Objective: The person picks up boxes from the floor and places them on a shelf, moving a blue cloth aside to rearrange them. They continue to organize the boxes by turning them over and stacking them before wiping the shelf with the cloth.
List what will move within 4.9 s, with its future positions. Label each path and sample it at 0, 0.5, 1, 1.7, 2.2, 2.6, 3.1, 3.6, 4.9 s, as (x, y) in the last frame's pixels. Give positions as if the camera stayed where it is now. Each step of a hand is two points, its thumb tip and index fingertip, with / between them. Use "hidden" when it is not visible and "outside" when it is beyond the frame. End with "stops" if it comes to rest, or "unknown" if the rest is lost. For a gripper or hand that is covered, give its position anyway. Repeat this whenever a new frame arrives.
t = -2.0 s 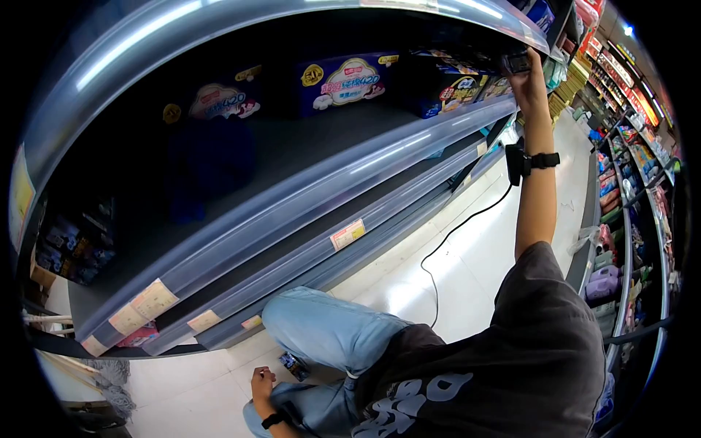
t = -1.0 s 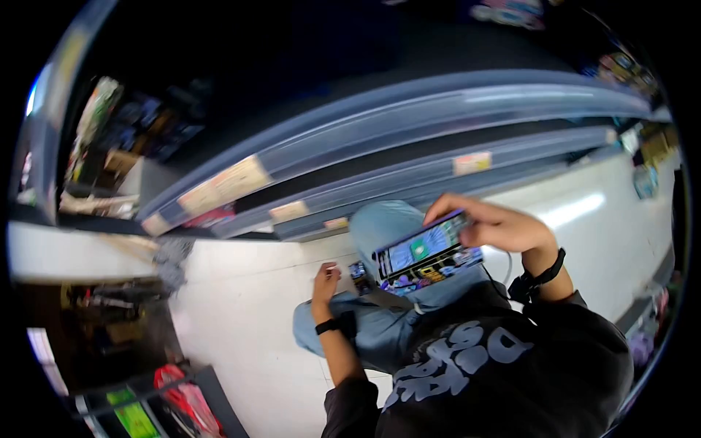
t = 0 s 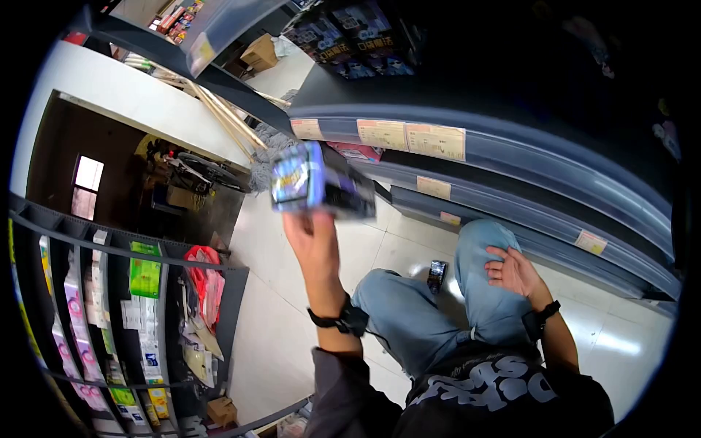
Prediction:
black and blue box: (322, 181) (280, 82) (306, 67) (364, 58) hidden hidden hidden (368, 59) (368, 59)
black and blue box: (436, 275) (436, 275) (436, 275) (436, 275) (436, 275) (434, 274) (373, 247) (304, 69) hidden
left hand: (320, 216)/(301, 185) (268, 91)/(270, 82) (298, 76)/(278, 68) (360, 71)/(338, 57) (324, 200)/(328, 199) (446, 287)/(424, 278) (397, 259)/(376, 258) (342, 91)/(300, 85) (409, 337)/(395, 323)
right hand: (509, 246)/(487, 251) (511, 247)/(487, 253) (511, 247)/(487, 252) (505, 247)/(483, 253) (503, 252)/(484, 257) (505, 253)/(490, 259) (503, 252)/(489, 258) (502, 252)/(489, 258) (527, 247)/(511, 247)

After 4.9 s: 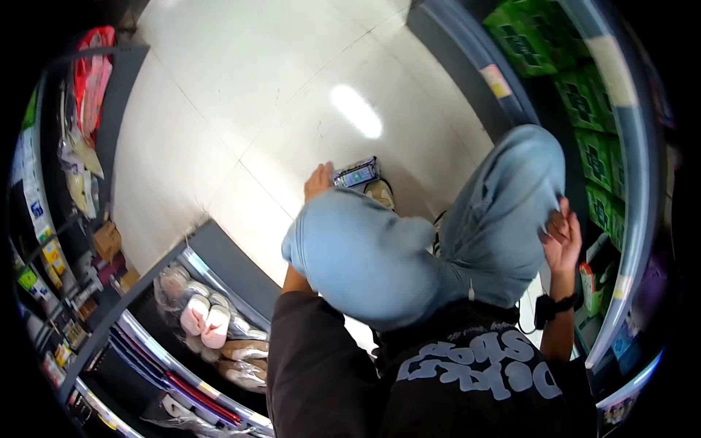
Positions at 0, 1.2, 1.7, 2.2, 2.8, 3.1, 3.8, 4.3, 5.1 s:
black and blue box: (356, 173) hidden (653, 334) hidden (634, 367) (629, 365) (626, 353) (626, 342) hidden
right hand: (573, 215)/(561, 197) (630, 350)/(659, 218) unknown

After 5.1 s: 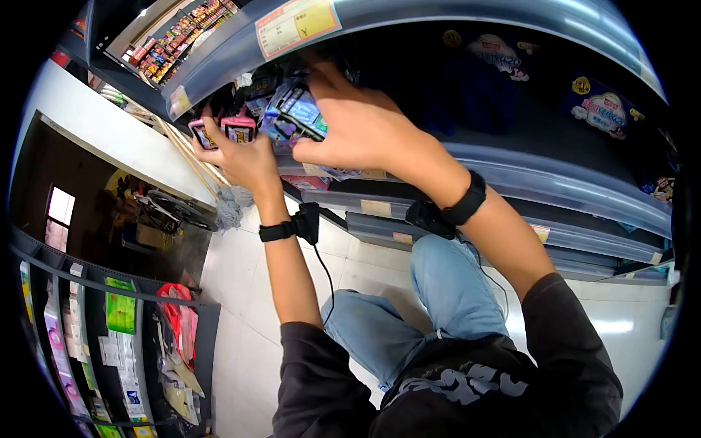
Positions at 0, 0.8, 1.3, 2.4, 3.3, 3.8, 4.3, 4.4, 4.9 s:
black and blue box: (294, 115) (279, 117) (336, 136) (605, 183) hidden hidden hidden hidden hidden
black and blue box: hidden hidden hidden hidden (379, 382) (380, 386) (391, 382) (395, 383) (398, 381)
pair of black and pink boxes: (223, 131) (225, 148) (206, 198) hidden hidden hidden hidden hidden hidden
left hand: (246, 132)/(205, 110) (261, 135)/(210, 165) (232, 197)/(186, 233) (515, 179)/(489, 117) (393, 380)/(376, 382) (402, 371)/(376, 384) (404, 379)/(391, 382) (404, 380)/(391, 386) (407, 382)/(410, 383)
right hand: (310, 147)/(318, 87) (296, 153)/(308, 106) (347, 175)/(365, 104) (582, 177)/(608, 127) (504, 280)/(518, 237) (509, 277)/(518, 236) (526, 283)/(538, 242) (530, 283)/(541, 243) (542, 289)/(553, 250)

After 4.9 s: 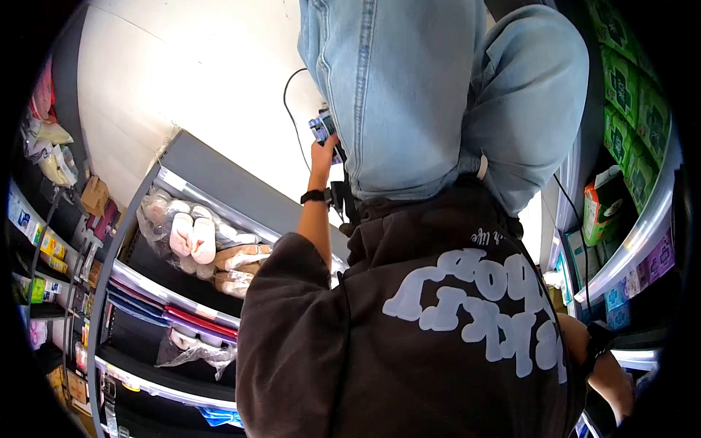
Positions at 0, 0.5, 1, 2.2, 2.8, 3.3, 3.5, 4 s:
black and blue box: (322, 126) (300, 148) (277, 172) hidden hidden hidden hidden hidden
black and blue box: (324, 137) (315, 151) (303, 168) hidden hidden hidden hidden hidden
left hand: (335, 137)/(336, 135) (338, 137)/(329, 130) (268, 174)/(280, 160) unknown
right hand: (590, 294)/(617, 281) (587, 308)/(613, 298) (639, 305)/(657, 303) unknown

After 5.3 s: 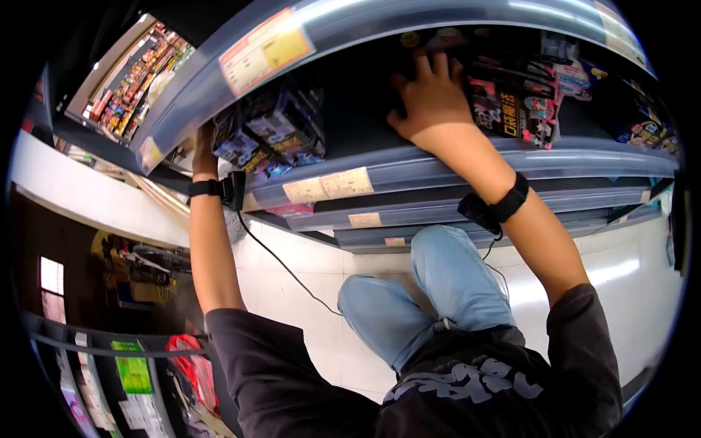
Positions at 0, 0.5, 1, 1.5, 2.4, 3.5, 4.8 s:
black and blue box: (559, 46) (559, 46) (559, 46) (559, 46) (566, 57) (434, 256) (456, 250)
black and pink box: hidden (198, 165) (344, 198) (393, 108) (424, 112) stops
blue cloth: (422, 82) (422, 82) (388, 90) (600, 153) (598, 123) stops
left hand: (222, 122)/(218, 103) (204, 186)/(179, 173) (352, 227)/(300, 236) (393, 135)/(360, 116) (504, 197)/(458, 144) (388, 275)/(412, 196) (449, 245)/(443, 226)
right hand: (398, 107)/(397, 79) (399, 105)/(390, 65) (400, 93)/(385, 61) (590, 163)/(629, 195) (595, 68)/(601, 49) (578, 27)/outside (513, 258)/(505, 222)

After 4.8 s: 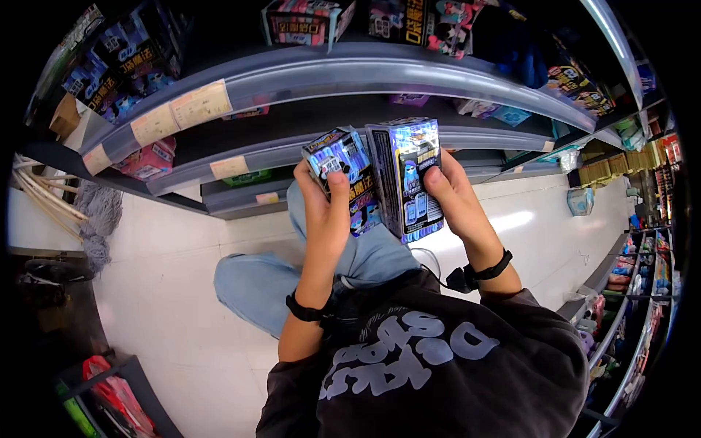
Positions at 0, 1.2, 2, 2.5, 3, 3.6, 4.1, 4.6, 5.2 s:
black and blue box: (343, 181) (361, 205) (370, 264) (333, 261) (330, 259) (317, 240) (329, 249) (312, 262) (310, 243)
black and blue box: (407, 180) (391, 258) (388, 290) (354, 276) (350, 271) (341, 242) (353, 239) (339, 255) (337, 263)
black and blue box: hidden hidden hidden hidden (539, 7) (477, 238) (360, 291) (356, 289) (374, 279)
left hand: (335, 169)/(324, 155) (351, 236)/(351, 188) (378, 319)/(367, 233) (339, 294)/(332, 233) (336, 286)/(330, 233) (335, 259)/(302, 217) (353, 273)/(303, 230) (349, 277)/(291, 243) (316, 255)/(305, 245)
right hand: (425, 174)/(404, 142) (430, 248)/(408, 246) outside outside (570, 13)/(539, 15) (517, 197)/(480, 200) (354, 275)/(365, 261) (371, 294)/(358, 251) (392, 268)/(355, 246)

